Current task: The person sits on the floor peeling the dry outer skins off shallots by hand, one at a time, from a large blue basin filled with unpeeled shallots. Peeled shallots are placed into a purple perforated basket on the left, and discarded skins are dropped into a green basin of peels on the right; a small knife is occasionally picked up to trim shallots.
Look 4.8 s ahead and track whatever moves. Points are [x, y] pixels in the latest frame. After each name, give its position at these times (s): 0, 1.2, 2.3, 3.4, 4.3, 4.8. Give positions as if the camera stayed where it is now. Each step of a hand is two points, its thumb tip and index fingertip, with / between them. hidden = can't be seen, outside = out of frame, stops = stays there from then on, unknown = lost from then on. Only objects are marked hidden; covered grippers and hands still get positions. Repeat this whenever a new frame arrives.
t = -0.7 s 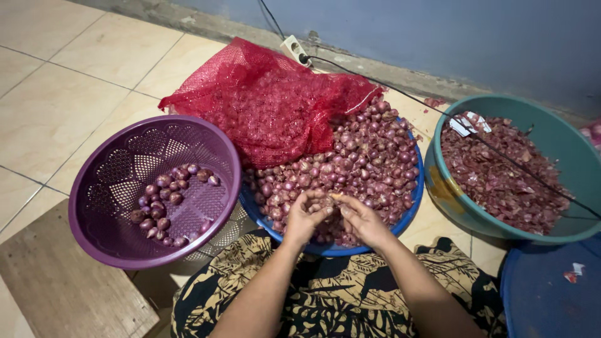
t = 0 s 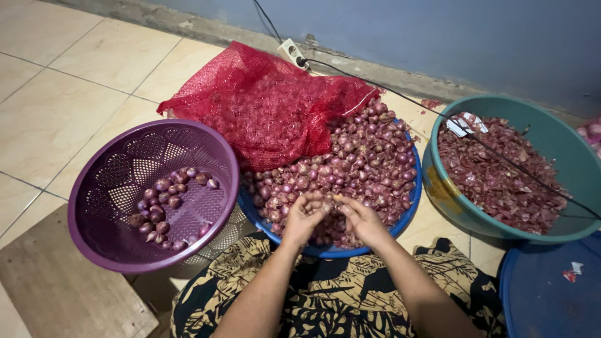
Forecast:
small purple shallot: [322, 206] [321, 204] [328, 200] [324, 209] [199, 212] [189, 190]
small purple shallot: hidden hidden hidden hidden [339, 201] [319, 199]
left hand: [327, 207]/[324, 195] [319, 201]/[321, 193] [323, 204]/[323, 194] [326, 205]/[326, 202] [277, 187]/[258, 173] [321, 199]/[320, 193]
right hand: [343, 209]/[336, 197] [344, 210]/[337, 199] [348, 209]/[340, 196] [340, 213]/[335, 206] [333, 207]/[335, 196] [321, 207]/[329, 194]

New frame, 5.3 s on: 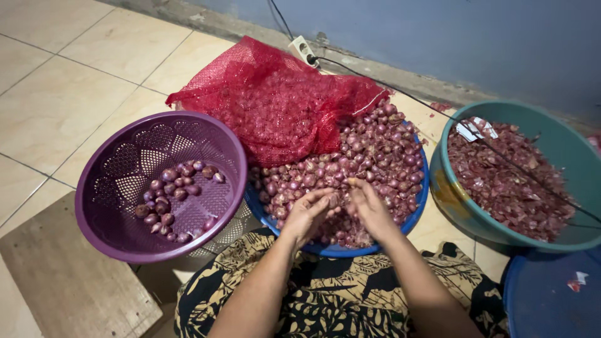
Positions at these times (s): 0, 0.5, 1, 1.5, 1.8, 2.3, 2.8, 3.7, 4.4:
small knife: [349, 185] [345, 200] [346, 195] [343, 198] [346, 197] [343, 201] stops
left hand: [327, 198]/[333, 189] [327, 199]/[333, 194] [324, 197]/[327, 189] [328, 201]/[329, 192] [330, 202]/[331, 191] [331, 206]/[330, 191] [333, 209]/[332, 192] stops
right hand: [353, 195]/[348, 184] [353, 207]/[344, 198] [352, 209]/[346, 193] [349, 212]/[343, 195] [354, 207]/[346, 193] [349, 212]/[342, 196] stops

